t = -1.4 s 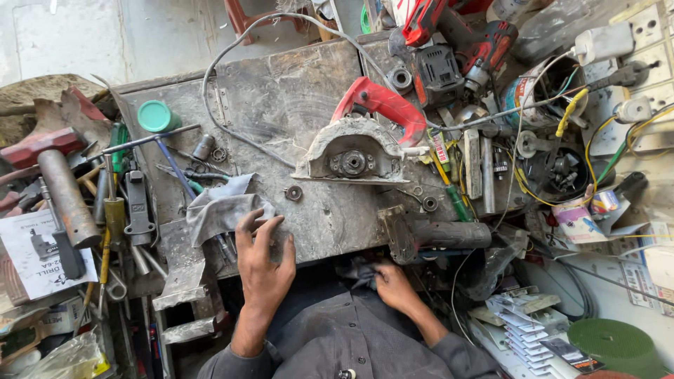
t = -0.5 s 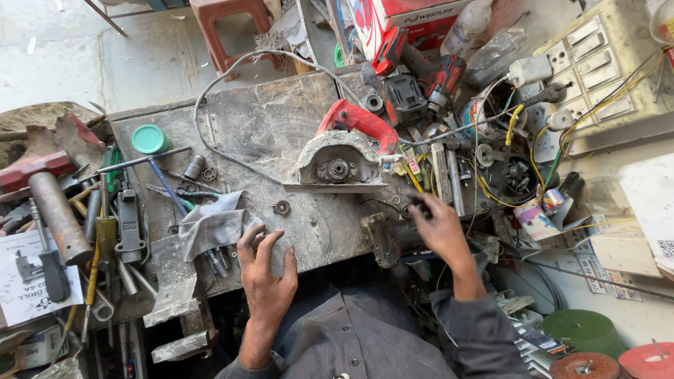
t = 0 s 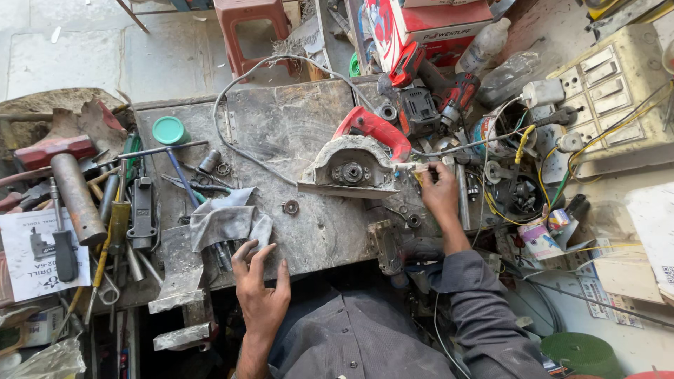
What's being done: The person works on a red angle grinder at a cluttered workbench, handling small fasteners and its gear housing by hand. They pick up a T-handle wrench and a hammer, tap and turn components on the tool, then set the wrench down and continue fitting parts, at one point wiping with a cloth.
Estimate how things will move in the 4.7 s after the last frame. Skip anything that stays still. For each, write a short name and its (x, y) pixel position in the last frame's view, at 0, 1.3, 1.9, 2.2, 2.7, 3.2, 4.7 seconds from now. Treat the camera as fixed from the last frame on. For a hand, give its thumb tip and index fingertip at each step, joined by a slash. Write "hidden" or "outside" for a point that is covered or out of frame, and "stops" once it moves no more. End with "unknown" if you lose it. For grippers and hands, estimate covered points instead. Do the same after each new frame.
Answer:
small green tube: (421, 171) (421, 171) (419, 181) (415, 183) (312, 272) outside hidden
left hand: (284, 263)/(273, 245) (312, 257)/(308, 241) (321, 265)/(318, 248) (326, 266)/(320, 248) (324, 260)/(318, 248) (137, 366)/(134, 363) (91, 320)/(47, 320)
right hand: (423, 170)/(424, 167) (363, 296)/(344, 286) (415, 186)/(425, 178) (413, 186)/(424, 181) (340, 262)/(330, 242) (318, 170)/(323, 139) (305, 182)/(309, 149)

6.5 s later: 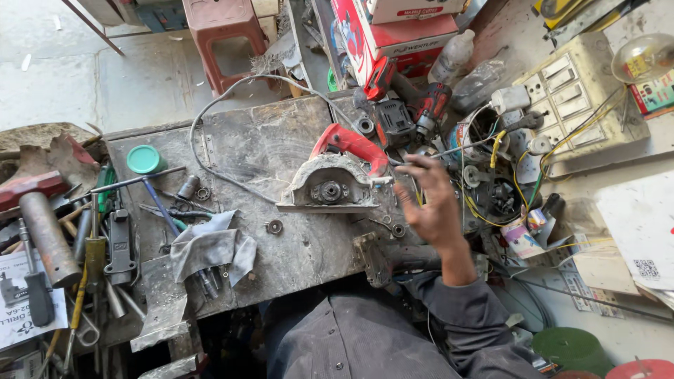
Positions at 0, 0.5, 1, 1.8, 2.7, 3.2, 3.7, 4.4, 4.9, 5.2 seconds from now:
small blue screwdriver: hidden hidden hidden (387, 189) (385, 187) (352, 247) (291, 217) (312, 201) (305, 197) (301, 198)
right hand: (394, 187)/(400, 169) (416, 209)/(422, 200) (394, 199)/(401, 195) (391, 194)/(393, 190) (381, 192)/(390, 193) (356, 266)/(352, 258) (410, 194)/(411, 184) (408, 194)/(407, 177) (400, 196)/(404, 183) (403, 189)/(406, 179)

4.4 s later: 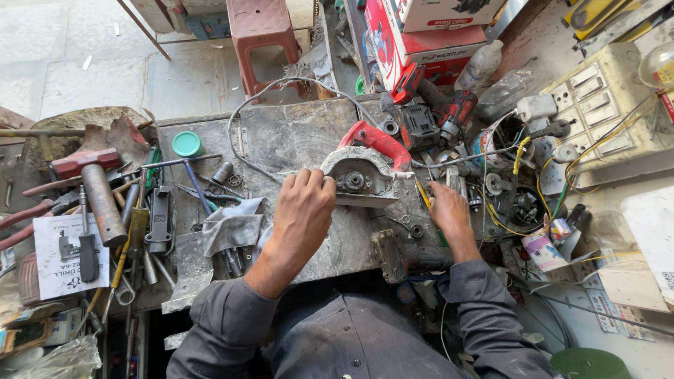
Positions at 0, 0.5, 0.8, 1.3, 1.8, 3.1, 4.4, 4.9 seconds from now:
small olive-yellow screwdriver: hidden (432, 183) (433, 190) (381, 189) (375, 188) (382, 188) (330, 243) (389, 203)
small round metal bearing: (355, 181) (355, 181) (355, 181) (355, 181) (355, 181) (356, 179) (322, 231) (322, 231)
left hand: (318, 199)/(322, 194) (310, 195)/(317, 189) (316, 192)/(317, 187) (316, 201)/(324, 190) (321, 201)/(326, 193) (330, 205)/(330, 193) (296, 242)/(291, 234) (317, 222)/(295, 199)
right hand: (429, 199)/(429, 182) (421, 201)/(425, 188) (424, 192)/(427, 182) (376, 194)/(379, 178) (373, 191)/(372, 179) (383, 191)/(384, 179) (324, 248)/(326, 235) (380, 202)/(387, 193)

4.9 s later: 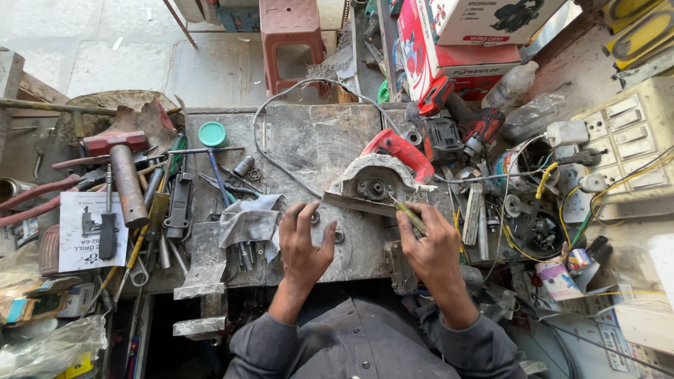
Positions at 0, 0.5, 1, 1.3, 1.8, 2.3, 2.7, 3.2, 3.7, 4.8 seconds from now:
small olive-yellow screwdriver: (410, 216) (396, 200) (392, 193) (395, 192) (404, 196) (398, 231) (405, 245) (407, 246) (404, 247) (372, 235)
thin curved metal ring piece: hidden hidden hidden hidden (378, 190) (379, 235) (381, 257) (381, 257) (329, 249) (329, 249)
left hand: (334, 226)/(315, 201) (371, 211)/(351, 160) (371, 213)/(351, 163) (373, 213)/(352, 162) (374, 200)/(366, 185) (372, 242)/(365, 239) (375, 262)/(379, 264) (371, 261)/(378, 260) (324, 240)/(321, 235) (304, 249)/(295, 234)
right hand: (401, 214)/(409, 206) (391, 204)/(398, 195) (391, 200)/(393, 184) (392, 201)/(392, 181) (396, 198)/(399, 184) (384, 246)/(382, 230) (395, 251)/(390, 254) (398, 251)/(391, 256) (383, 248)/(399, 252) (405, 235)/(410, 222)

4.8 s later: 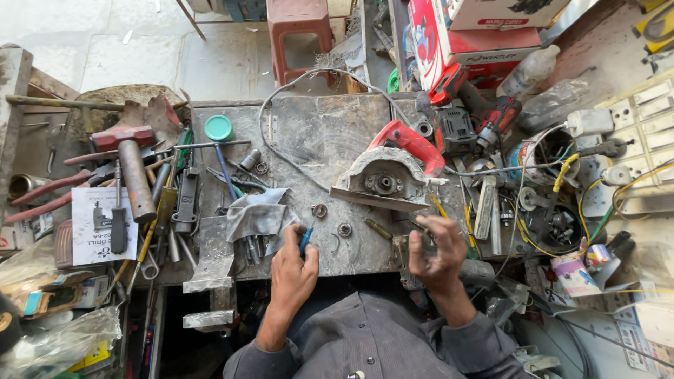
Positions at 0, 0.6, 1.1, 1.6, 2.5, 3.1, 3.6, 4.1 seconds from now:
small blue screwdriver: (306, 238) (370, 192) (371, 190) (370, 180) hidden hidden hidden hidden
left hand: (311, 244)/(301, 229) (365, 216)/(365, 195) (362, 216)/(368, 190) (349, 194)/(367, 179) (364, 173)/(371, 172) (380, 200)/(377, 195) (359, 194)/(356, 189) (357, 193)/(365, 186)
right hand: (414, 230)/(420, 217) (402, 168)/(409, 153) stops

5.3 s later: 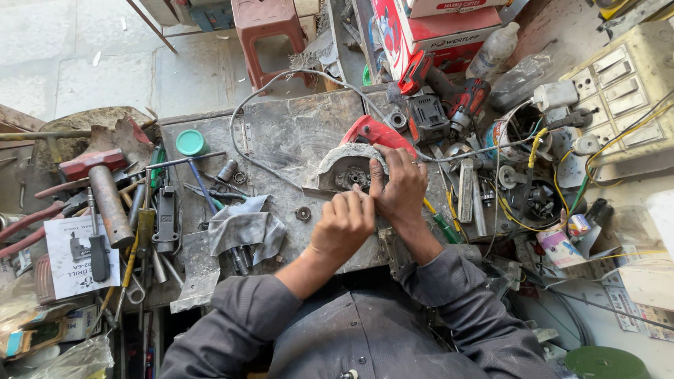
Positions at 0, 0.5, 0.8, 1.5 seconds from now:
left hand: (354, 191)/(351, 196) (353, 191)/(350, 182) (330, 197)/(329, 197) (336, 181)/(332, 181)

